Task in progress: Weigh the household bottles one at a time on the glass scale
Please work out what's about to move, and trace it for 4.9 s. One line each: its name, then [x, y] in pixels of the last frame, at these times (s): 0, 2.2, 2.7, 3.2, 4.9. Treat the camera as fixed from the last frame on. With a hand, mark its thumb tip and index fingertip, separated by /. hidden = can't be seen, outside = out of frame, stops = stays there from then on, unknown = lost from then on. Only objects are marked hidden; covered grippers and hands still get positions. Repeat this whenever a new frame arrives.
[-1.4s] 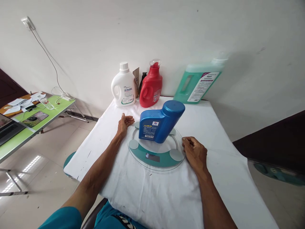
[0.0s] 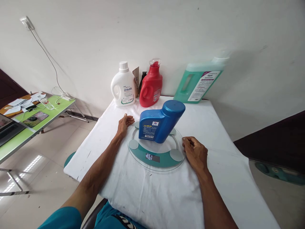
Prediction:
blue motor oil bottle: [159, 124] [173, 107] [152, 98] [152, 99] [144, 105]
left hand: [126, 112]/[132, 118] [155, 112]/[149, 107] [149, 97]/[143, 94] [150, 99]/[143, 96] [215, 75]/[203, 79]

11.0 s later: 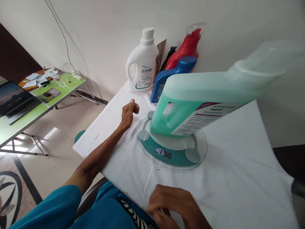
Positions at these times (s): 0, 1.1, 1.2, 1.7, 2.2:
left hand: [132, 98]/[139, 111] [148, 80]/[156, 96] [149, 80]/[156, 97] [137, 94]/[146, 106] [136, 88]/[145, 103]

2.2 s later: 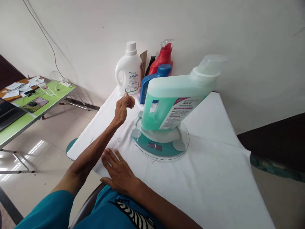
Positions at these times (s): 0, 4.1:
translucent jug of green liquid: [173, 101] [194, 70]
left hand: [126, 91]/[135, 104] [194, 69]/[182, 73]
right hand: [100, 180]/[101, 157] [127, 158]/[130, 166]

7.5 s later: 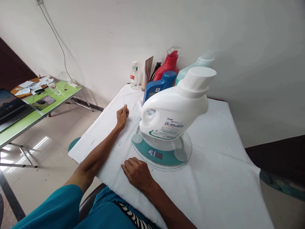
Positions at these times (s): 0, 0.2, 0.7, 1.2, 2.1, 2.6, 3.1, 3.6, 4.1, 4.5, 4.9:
left hand: [127, 102]/[128, 114] [129, 107]/[127, 117] [131, 107]/[129, 117] [132, 108]/[129, 117] [131, 107]/[130, 117] [131, 107]/[130, 117] [132, 108]/[129, 117] [133, 108]/[129, 117] [133, 108]/[130, 117] [133, 108]/[130, 117] [128, 104]/[130, 114]

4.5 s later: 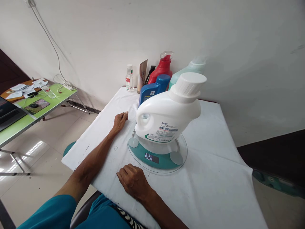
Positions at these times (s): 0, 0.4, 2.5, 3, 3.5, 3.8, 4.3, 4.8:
blue motor oil bottle: [153, 90] [153, 90] [153, 90] [153, 90] [153, 90] [153, 90] [153, 94] [138, 93]
white detergent jug: [166, 115] [166, 115] [226, 83] [219, 80] stops
left hand: [128, 112]/[125, 121] [124, 108]/[125, 117] [231, 64]/[211, 80] [216, 63]/[211, 74] [233, 107]/[231, 88] [154, 96]/[143, 86] [155, 98]/[148, 92] [140, 98]/[134, 93]

